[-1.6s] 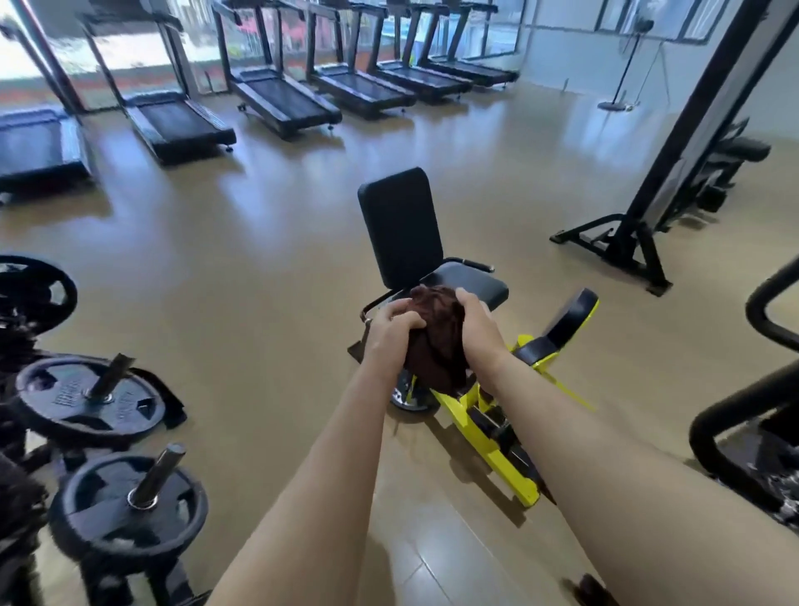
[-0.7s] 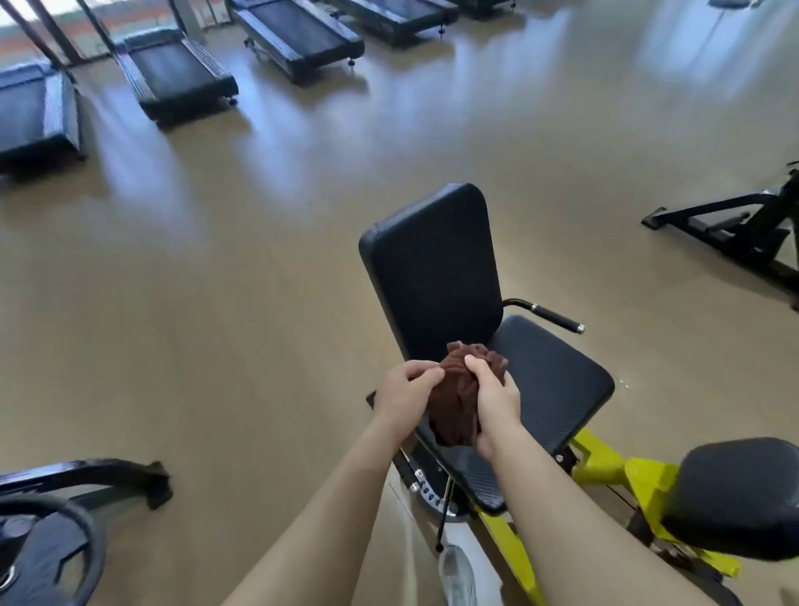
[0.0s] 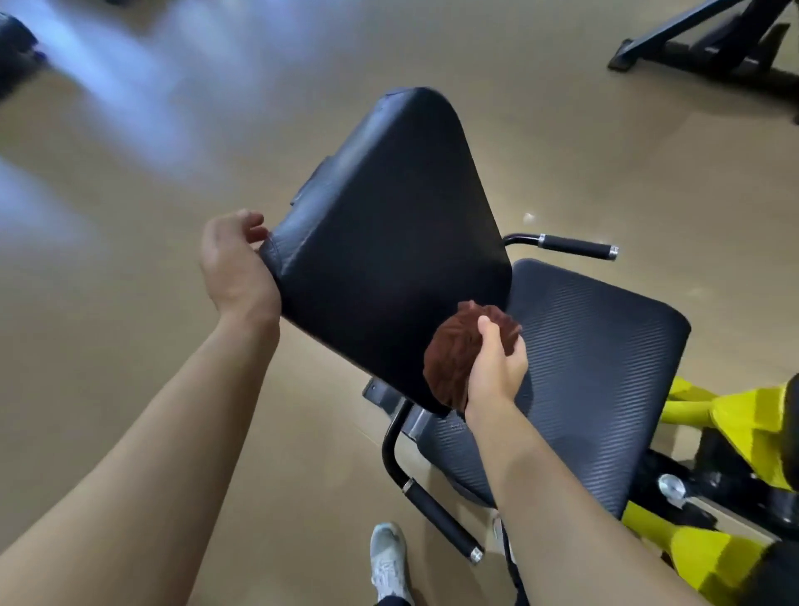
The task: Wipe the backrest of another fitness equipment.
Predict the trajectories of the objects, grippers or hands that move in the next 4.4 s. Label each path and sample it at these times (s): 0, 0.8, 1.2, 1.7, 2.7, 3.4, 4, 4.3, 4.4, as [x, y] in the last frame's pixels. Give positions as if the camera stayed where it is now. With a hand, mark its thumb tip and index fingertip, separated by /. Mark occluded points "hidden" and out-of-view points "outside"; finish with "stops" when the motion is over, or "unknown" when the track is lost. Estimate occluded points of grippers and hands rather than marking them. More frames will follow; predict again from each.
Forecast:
brown towel: [458, 351] [396, 172] [346, 272] [386, 220] [362, 192] [441, 179] [487, 171] [501, 223] [489, 186]
left hand: [248, 219]/[265, 222] [271, 217]/[276, 211] [265, 219]/[277, 212] [271, 217]/[309, 206] [187, 253]/[202, 237] [293, 163]/[314, 158] [407, 80]/[403, 94] [435, 94]/[417, 72] [431, 91]/[416, 76]
right hand: [480, 319]/[495, 317] [380, 165]/[403, 144] [325, 270]/[348, 246] [367, 221]/[390, 198] [239, 228]/[276, 225] [296, 136]/[316, 122] [449, 118]/[463, 135] [476, 176]/[482, 197] [459, 130]/[471, 154]

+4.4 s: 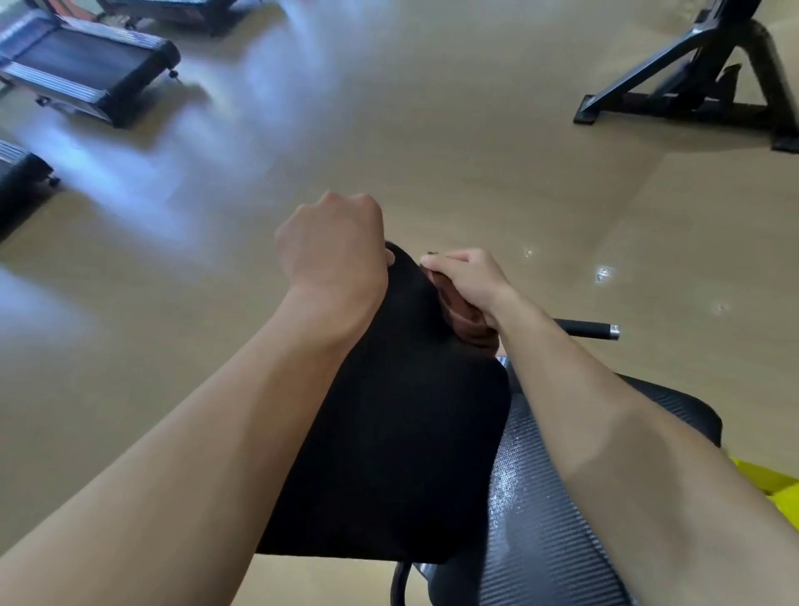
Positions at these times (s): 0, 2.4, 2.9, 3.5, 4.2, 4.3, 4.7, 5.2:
brown towel: [461, 312] [387, 331] [496, 364] [477, 471] [388, 481] [426, 483] [473, 518] [236, 493]
left hand: [377, 247]/[351, 249] [388, 413]/[409, 380] [489, 468]/[504, 446] [431, 557]/[460, 531] outside/[393, 604] [401, 604]/[423, 588] outside outside
right hand: [420, 260]/[435, 282] [387, 361]/[399, 329] [496, 361]/[507, 352] [478, 467]/[491, 453] [376, 484]/[402, 449] [420, 483]/[443, 456] [480, 508]/[482, 504] [220, 489]/[266, 449]

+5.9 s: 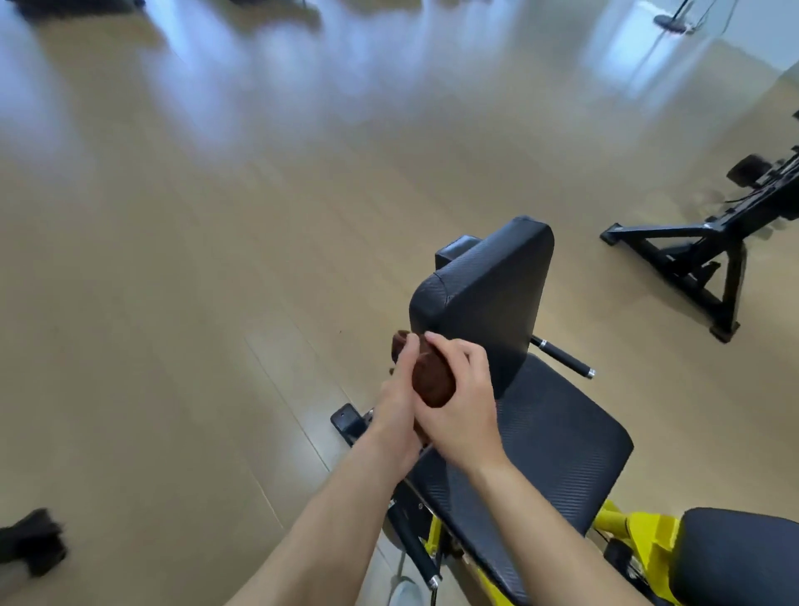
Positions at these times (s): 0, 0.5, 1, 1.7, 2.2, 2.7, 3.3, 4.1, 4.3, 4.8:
brown towel: [427, 370] [403, 308] [425, 313] [416, 370] [418, 387] [423, 437] [485, 455] [537, 376] [522, 373] [477, 426]
left hand: [417, 341]/[439, 359] [409, 307]/[395, 291] [439, 328]/[411, 294] [416, 371]/[403, 364] [426, 394]/[412, 379] [423, 442]/[420, 438] [476, 441]/[482, 443] [530, 409]/[534, 398] [540, 398]/[537, 392] [486, 443]/[492, 458]
right hand: [403, 386]/[427, 334] [461, 277]/[455, 250] [448, 300]/[460, 271] [458, 302]/[462, 270] [476, 366]/[500, 341] [469, 444]/[468, 438] [489, 447]/[484, 439] [540, 379]/[557, 373] [527, 375]/[529, 369] [482, 427]/[482, 435]

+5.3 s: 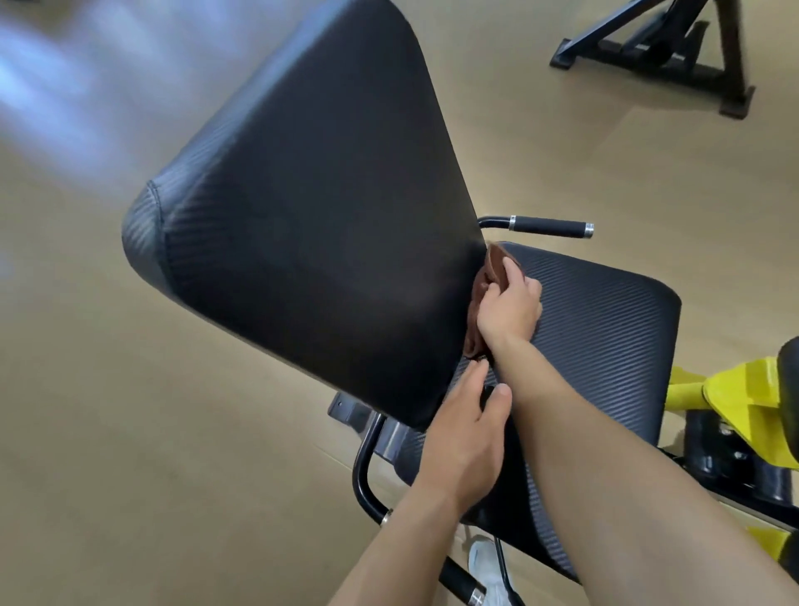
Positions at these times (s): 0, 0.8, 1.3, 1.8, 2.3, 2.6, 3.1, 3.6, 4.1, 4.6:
brown towel: [486, 294] [442, 451] [400, 316] [381, 273] [374, 90] [448, 184] [479, 264] [347, 43] [133, 595] hidden
left hand: [502, 382]/[486, 350] [449, 459]/[459, 473] [420, 389]/[427, 374] [360, 383]/[364, 303] [355, 229]/[347, 123] [455, 246]/[451, 208] [486, 292]/[481, 277] [324, 213]/[370, 141] outside unknown
right hand: [499, 282]/[506, 259] [439, 439]/[447, 452] [407, 307]/[395, 290] [359, 293]/[366, 254] [335, 95]/[336, 74] [440, 202]/[440, 181] [473, 263]/[475, 250] [270, 82]/[275, 63] [55, 561]/[62, 526] unknown

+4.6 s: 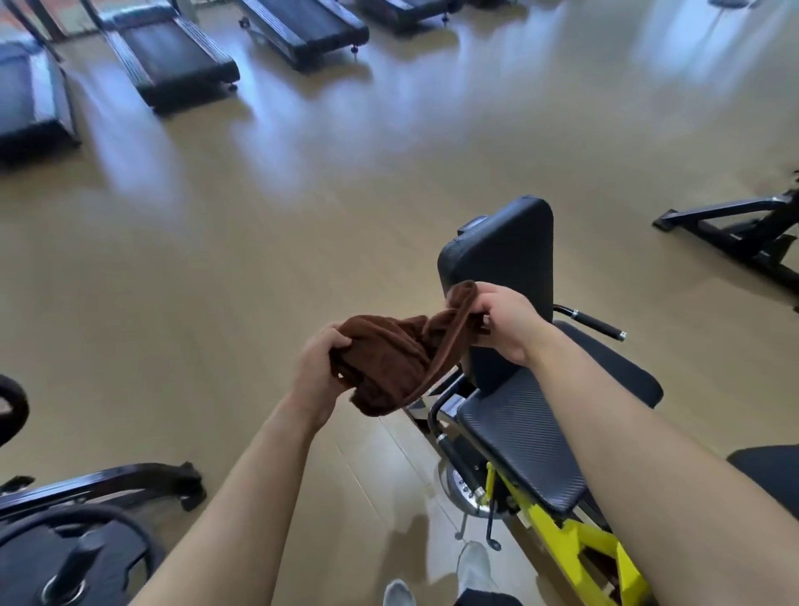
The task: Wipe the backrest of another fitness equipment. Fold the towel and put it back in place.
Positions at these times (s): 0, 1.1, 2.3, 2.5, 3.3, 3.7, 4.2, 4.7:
brown towel: [402, 352] outside outside outside hidden hidden hidden hidden
left hand: [349, 343]/[366, 334] [407, 557]/[427, 560] outside outside unknown
right hand: [471, 313]/[447, 301] [372, 528]/[368, 534] outside outside unknown

